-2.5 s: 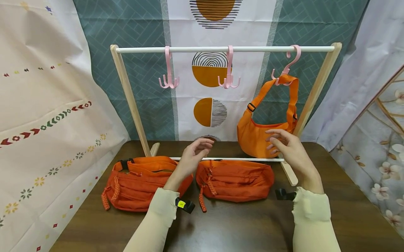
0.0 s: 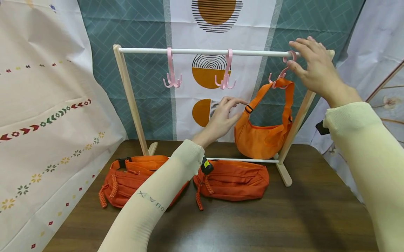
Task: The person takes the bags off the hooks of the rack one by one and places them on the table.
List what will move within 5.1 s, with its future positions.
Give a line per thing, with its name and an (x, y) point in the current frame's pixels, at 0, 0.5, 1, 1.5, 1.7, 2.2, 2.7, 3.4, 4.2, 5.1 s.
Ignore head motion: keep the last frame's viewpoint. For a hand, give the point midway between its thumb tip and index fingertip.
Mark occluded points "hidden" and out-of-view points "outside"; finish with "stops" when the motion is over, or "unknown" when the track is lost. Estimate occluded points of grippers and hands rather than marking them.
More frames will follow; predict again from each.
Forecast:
bright orange crescent shoulder bag: (260, 140) (260, 140) (260, 140) (260, 139) (260, 140) (259, 139) (259, 147) (265, 133) (257, 138) (248, 160)
left hand: (243, 108) (246, 103) (252, 100) (254, 101) (251, 107) (246, 106) (253, 90) (263, 63) (257, 64) (265, 84)
right hand: (289, 52) (282, 55) (282, 60) (281, 61) (281, 60) (282, 59) (282, 59) (282, 60) (282, 60) (286, 58)

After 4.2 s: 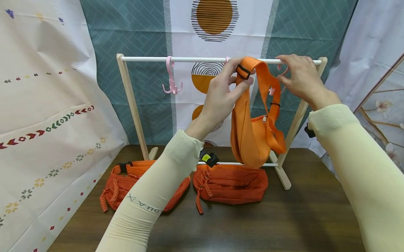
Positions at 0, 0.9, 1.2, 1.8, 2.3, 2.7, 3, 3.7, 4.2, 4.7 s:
bright orange crescent shoulder bag: (252, 140) (244, 161) (238, 160) (231, 158) (233, 156) (239, 154) (241, 158) (262, 174) (295, 177) (313, 182)
left hand: (251, 71) (259, 89) (245, 90) (229, 88) (229, 85) (229, 86) (230, 91) (227, 124) (246, 145) (265, 165)
right hand: (277, 66) (280, 65) (282, 71) (293, 113) (289, 128) (281, 135) (276, 140) (304, 158) (347, 150) unknown

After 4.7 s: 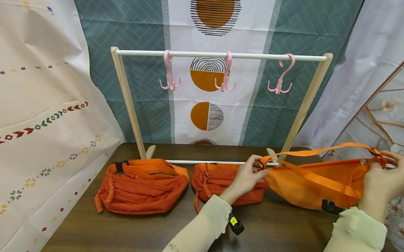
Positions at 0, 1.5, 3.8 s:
bright orange crescent shoulder bag: (316, 184) (312, 193) (309, 189)
left hand: (266, 166) (272, 168) (275, 162)

